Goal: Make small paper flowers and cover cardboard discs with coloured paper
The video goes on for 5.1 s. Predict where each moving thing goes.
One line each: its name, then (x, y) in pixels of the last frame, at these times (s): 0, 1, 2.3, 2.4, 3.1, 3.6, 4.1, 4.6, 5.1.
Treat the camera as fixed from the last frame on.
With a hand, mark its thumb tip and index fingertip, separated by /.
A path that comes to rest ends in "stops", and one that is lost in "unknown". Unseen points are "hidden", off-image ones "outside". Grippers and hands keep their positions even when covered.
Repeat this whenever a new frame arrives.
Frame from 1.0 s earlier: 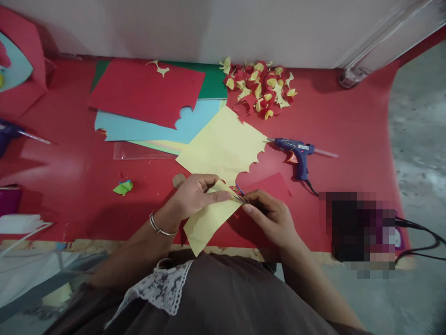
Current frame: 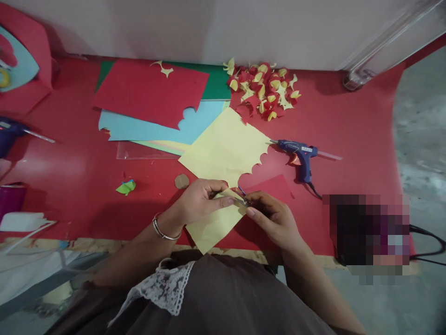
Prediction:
small rectangular yellow paper: (213, 222) (216, 224) (219, 226) (219, 226) (220, 228) (220, 229) (205, 213) (151, 177) (154, 180)
small dark-handled scissors: (246, 203) (247, 203) (247, 200) (247, 200) (246, 202) (246, 204) (254, 202) (255, 209) (252, 219)
left hand: (239, 200)/(230, 204) (240, 203)/(232, 208) (243, 200)/(233, 205) (244, 200)/(233, 205) (242, 203)/(233, 209) (243, 205)/(232, 211) (224, 187)/(215, 195) (209, 175)/(205, 170) (254, 191)/(257, 183)
right hand: (245, 208)/(242, 206) (243, 207)/(243, 208) (245, 205)/(245, 207) (245, 204)/(245, 207) (245, 206)/(244, 209) (243, 207)/(243, 210) (253, 205)/(253, 209) (253, 213)/(252, 212) (248, 222)/(248, 217)

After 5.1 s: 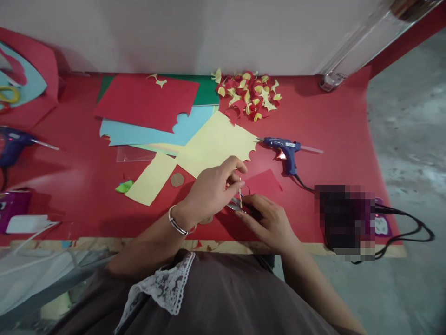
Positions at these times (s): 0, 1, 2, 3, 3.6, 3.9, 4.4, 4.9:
small dark-handled scissors: (241, 208) (284, 192) stops
thin yellow and red paper strip: (240, 194) (228, 191) (230, 184) (230, 182) (231, 184) (230, 183) (229, 182) (226, 182)
left hand: (241, 183)/(243, 175) (233, 182)/(223, 169) (230, 187)/(230, 175) (231, 193)/(229, 175) (231, 193)/(228, 177) (230, 192)/(228, 177) (228, 188)/(225, 175) (228, 186)/(229, 180)
right hand: (238, 212)/(239, 208) (232, 195)/(222, 192) (227, 190)/(231, 186) (231, 184)/(233, 188) (232, 182)/(234, 187) (232, 182)/(234, 187) (230, 185)/(232, 185) (227, 186)/(232, 189)

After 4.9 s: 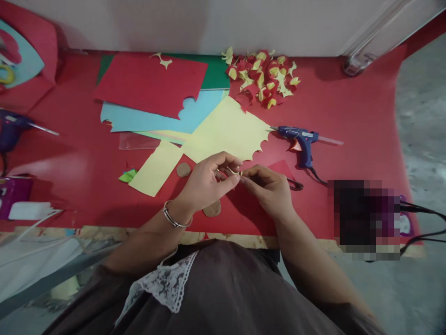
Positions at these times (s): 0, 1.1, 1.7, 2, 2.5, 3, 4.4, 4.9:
thin yellow and red paper strip: (237, 172) (242, 174) (242, 175) (240, 174) (241, 174) (229, 162) (225, 149) (226, 150)
left hand: (240, 177)/(240, 170) (243, 185)/(243, 171) (245, 187)/(242, 174) (242, 185)/(241, 173) (243, 188)/(243, 175) (238, 171)/(233, 162) (230, 156)/(229, 150) (233, 158)/(231, 148)
right hand: (238, 177)/(242, 181) (240, 185)/(244, 181) (242, 182)/(245, 180) (242, 182)/(246, 180) (241, 182)/(247, 180) (252, 176)/(255, 179) (254, 185)/(255, 187) (256, 183)/(256, 185)

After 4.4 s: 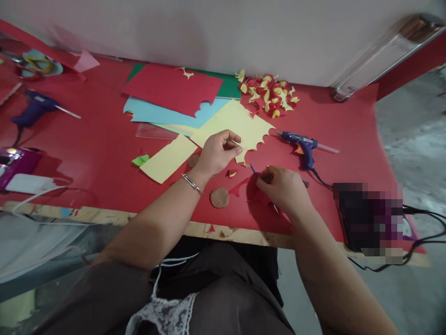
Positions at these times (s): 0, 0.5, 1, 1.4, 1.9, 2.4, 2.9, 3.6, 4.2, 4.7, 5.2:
thin blue paintbrush: (263, 186) (264, 184) (276, 144) (275, 151) (262, 167) (264, 170) (264, 169) (263, 170) (264, 158) (262, 170) (260, 175)
thin yellow and red paper strip: (237, 143) (239, 142) (239, 146) (246, 149) (252, 150) (251, 153) (250, 152) (250, 153) (248, 150) (245, 158) (244, 162)
left hand: (240, 150)/(240, 144) (244, 150)/(243, 141) (245, 151)/(240, 145) (252, 155)/(244, 149) (253, 160)/(247, 153) (252, 163)/(249, 155) (251, 163)/(249, 153) (249, 164)/(248, 155) (249, 157)/(244, 149) (246, 162)/(243, 156) (247, 165)/(245, 162)
right hand: (261, 181)/(262, 184) (263, 180)/(262, 183) (277, 144)/(278, 146) (274, 143)/(271, 141) (255, 153)/(252, 156) (253, 153)/(253, 157) (253, 155)/(253, 158) (252, 156)/(252, 157) (257, 152)/(258, 149) (249, 162)/(250, 159) (248, 165)/(249, 165)

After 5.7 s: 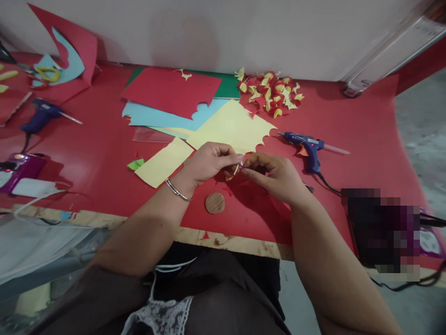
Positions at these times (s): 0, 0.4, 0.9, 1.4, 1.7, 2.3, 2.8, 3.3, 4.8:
thin yellow and red paper strip: (238, 168) (238, 169) (239, 168) (239, 168) (239, 168) (238, 167) (238, 163) (236, 159) (238, 155)
left hand: (254, 159)/(236, 169) (250, 167)/(240, 169) (245, 169)/(239, 165) (243, 173)/(240, 168) (244, 167)/(240, 164) (238, 167)/(237, 156) (237, 168)/(237, 148) (234, 161)/(233, 142) (238, 155)/(234, 145)
right hand: (242, 171)/(246, 173) (241, 171)/(246, 176) (240, 170)/(247, 179) (241, 174)/(249, 180) (241, 174)/(248, 179) (242, 172)/(245, 177) (244, 169)/(246, 175) (245, 167)/(247, 173) (251, 160)/(249, 162)

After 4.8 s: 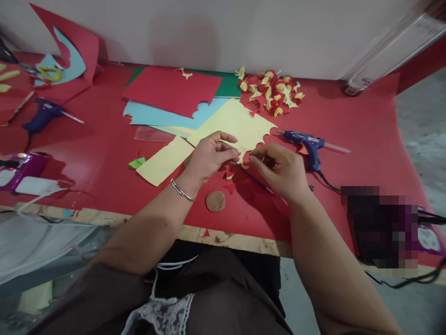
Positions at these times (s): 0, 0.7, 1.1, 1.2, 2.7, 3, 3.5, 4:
thin yellow and red paper strip: (238, 154) (243, 157) (244, 159) stops
left hand: (239, 153)/(235, 143) (244, 159)/(241, 151) (244, 161)/(243, 152) (244, 162)/(243, 153) (243, 161)/(244, 151) (245, 158)/(244, 148) (245, 162)/(245, 149) (241, 163)/(239, 156)

